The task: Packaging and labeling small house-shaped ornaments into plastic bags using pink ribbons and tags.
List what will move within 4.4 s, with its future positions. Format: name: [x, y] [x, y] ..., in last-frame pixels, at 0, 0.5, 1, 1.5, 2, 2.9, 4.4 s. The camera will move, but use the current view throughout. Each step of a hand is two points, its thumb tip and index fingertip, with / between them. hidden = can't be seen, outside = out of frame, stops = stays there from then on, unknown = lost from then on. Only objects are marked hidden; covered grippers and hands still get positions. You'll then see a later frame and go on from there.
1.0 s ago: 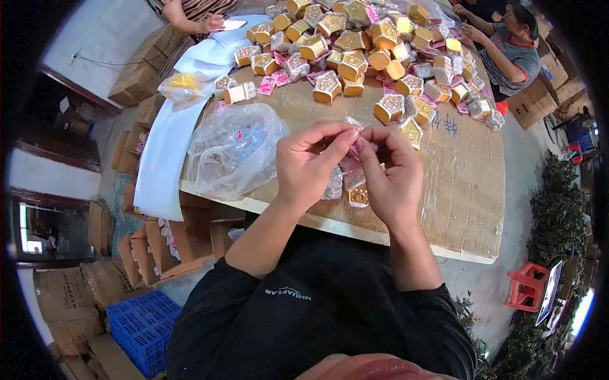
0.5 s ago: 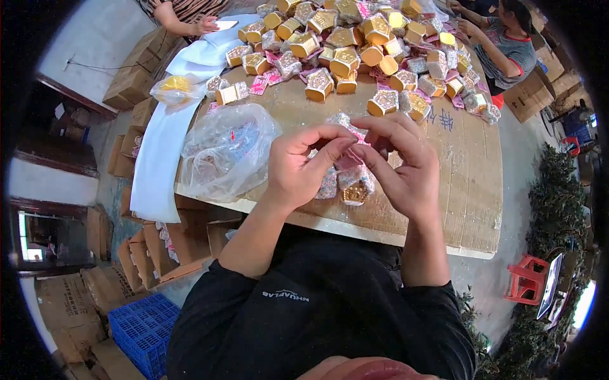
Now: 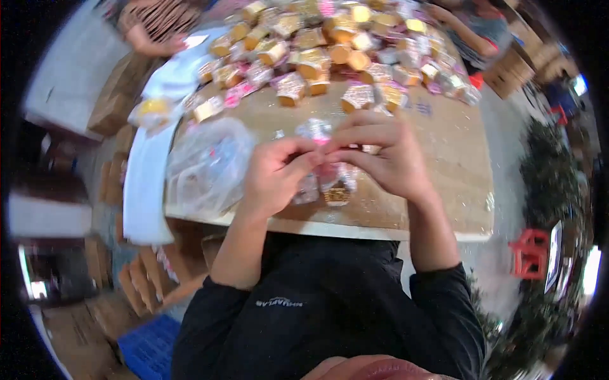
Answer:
bunch of house ornaments with pink tag: [329, 180] [318, 175] [314, 194] [324, 189] [323, 182] [320, 187] [298, 209]
left hand: [315, 156]/[320, 150] [280, 132]/[287, 145] [272, 130]/[280, 129] [314, 162]/[319, 169] [313, 166]/[320, 174] [310, 175]/[311, 186] [307, 139]/[317, 134]
right hand: [336, 158]/[330, 147] [332, 103]/[336, 104] [302, 158]/[306, 141] [334, 167]/[332, 155] [328, 171]/[327, 159] [331, 166]/[325, 155] [461, 97]/[448, 90]

